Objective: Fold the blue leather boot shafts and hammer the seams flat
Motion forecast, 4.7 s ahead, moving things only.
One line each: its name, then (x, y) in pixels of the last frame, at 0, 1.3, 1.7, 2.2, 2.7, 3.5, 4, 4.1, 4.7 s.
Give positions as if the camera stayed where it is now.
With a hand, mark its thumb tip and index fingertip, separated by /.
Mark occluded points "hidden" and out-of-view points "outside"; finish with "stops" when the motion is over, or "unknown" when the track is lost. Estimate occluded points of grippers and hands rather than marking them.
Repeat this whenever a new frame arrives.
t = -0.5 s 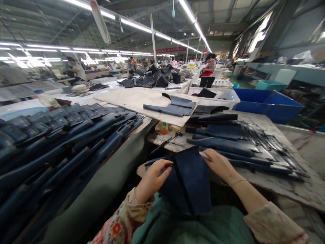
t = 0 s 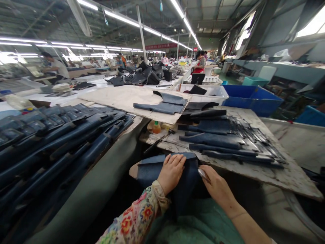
blue leather boot shaft: (175, 178) (167, 173) (166, 170) (166, 170) (169, 169) (166, 170) (165, 174) (167, 175) (168, 179)
small grey folding tool: (203, 175) (204, 175) (209, 170) (203, 171) (243, 144) (190, 162) (172, 163) (172, 163) (173, 167)
left hand: (182, 167)/(187, 159) (197, 166)/(198, 159) (192, 165)/(196, 161) (194, 169)/(197, 164) (200, 169)/(198, 162) (185, 169)/(186, 162) (166, 172)/(170, 163) (165, 174)/(167, 164) (163, 180)/(165, 169)
right hand: (203, 175)/(197, 170) (203, 174)/(197, 168) (206, 169)/(201, 164) (197, 171)/(201, 177) (240, 150)/(238, 145) (193, 166)/(188, 162) (176, 168)/(171, 163) (175, 168)/(170, 163) (175, 169)/(171, 166)

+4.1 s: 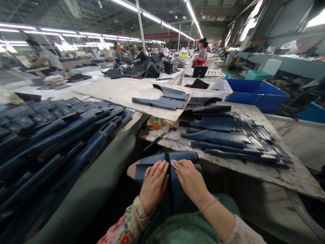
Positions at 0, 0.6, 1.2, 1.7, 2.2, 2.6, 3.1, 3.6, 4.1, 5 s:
small grey folding tool: (174, 164) (175, 168) (175, 167) (171, 163) (172, 165) (175, 171) (160, 167) (144, 167) (151, 165) (150, 166)
left hand: (167, 175)/(170, 164) (165, 182)/(166, 169) (167, 173)/(170, 168) (167, 174)/(170, 166) (169, 176)/(171, 168) (164, 176)/(167, 168) (155, 177)/(159, 167) (139, 176)/(142, 168) (138, 177)/(140, 168) (148, 145)/(148, 143)
right hand: (178, 169)/(172, 164) (178, 170)/(173, 167) (178, 170)/(172, 167) (176, 167)/(170, 163) (176, 170)/(171, 164) (179, 175)/(173, 171) (164, 171)/(159, 167) (146, 169)/(144, 168) (155, 169)/(150, 166) (153, 171)/(149, 167)

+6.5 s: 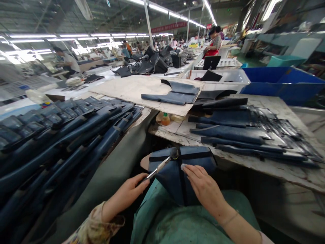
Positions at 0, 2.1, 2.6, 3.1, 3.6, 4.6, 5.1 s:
small metal hammer: (160, 167) (156, 163) (145, 174) (136, 177) (175, 161) (178, 154) (176, 156)
left hand: (150, 179)/(153, 178) (147, 178)/(150, 183) (136, 190)/(138, 196) (130, 196)/(131, 196) (165, 175)/(164, 182) (169, 165)/(166, 172) (165, 168)/(163, 175)

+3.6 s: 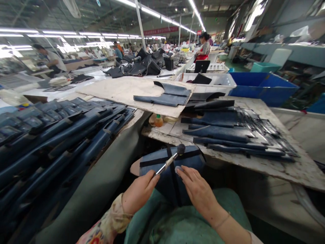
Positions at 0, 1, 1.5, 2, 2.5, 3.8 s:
small metal hammer: (168, 163) (171, 155) (169, 158) (175, 160) (184, 153) (163, 135)
small grey folding tool: (178, 170) (178, 170) (177, 171) (177, 171) (177, 171) (194, 151)
left hand: (158, 178)/(157, 186) (162, 168)/(159, 175) (158, 170)/(156, 178) (165, 169)/(162, 177) (174, 162)/(172, 168) (170, 168)/(173, 159)
right hand: (188, 181)/(177, 170) (187, 180)/(176, 170) (187, 180)/(176, 170) (186, 180)/(176, 170) (187, 180)/(176, 171) (199, 158)/(194, 153)

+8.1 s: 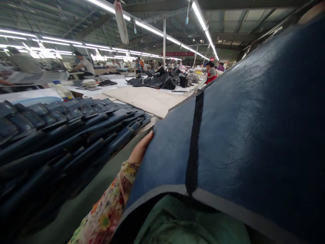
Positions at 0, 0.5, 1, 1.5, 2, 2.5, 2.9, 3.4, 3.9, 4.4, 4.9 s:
blue leather boot shaft: (218, 142) (157, 125) (170, 141) (181, 170) (182, 178) (180, 172) (180, 171) (179, 170) (179, 168) (179, 169) (180, 171)
small grey folding tool: hidden (206, 96) (198, 117) (209, 149) (210, 166) (210, 181) (211, 181) (215, 171) (216, 167) (204, 164) (186, 163)
left hand: (154, 132)/(157, 129) (102, 137)/(101, 133) (125, 155)/(125, 147) (153, 177)/(152, 167) (152, 155)/(152, 151) (191, 168)/(197, 161) (191, 172)/(198, 164) (201, 170)/(205, 165) (210, 172)/(209, 168) (197, 171)/(199, 165) (181, 168)/(184, 163)

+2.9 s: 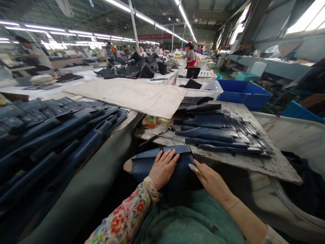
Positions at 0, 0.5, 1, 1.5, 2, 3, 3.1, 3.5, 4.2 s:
small grey folding tool: (194, 169) (197, 158) (198, 154) (186, 154) (168, 157) (167, 159) (167, 160) (165, 159) (174, 158)
left hand: (174, 165)/(180, 156) (183, 160)/(187, 154) (193, 161)/(191, 156) (180, 163)/(181, 156) (163, 164)/(166, 157) (161, 165)/(162, 161) (161, 166)/(162, 161) (162, 167)/(163, 160) (159, 167)/(161, 161)
right hand: (199, 172)/(192, 161) (195, 160)/(191, 156) (198, 155)/(195, 150) (191, 160)/(185, 155) (173, 163)/(167, 158) (170, 161)/(166, 161) (171, 162)/(165, 161) (170, 161)/(164, 159) (181, 162)/(173, 159)

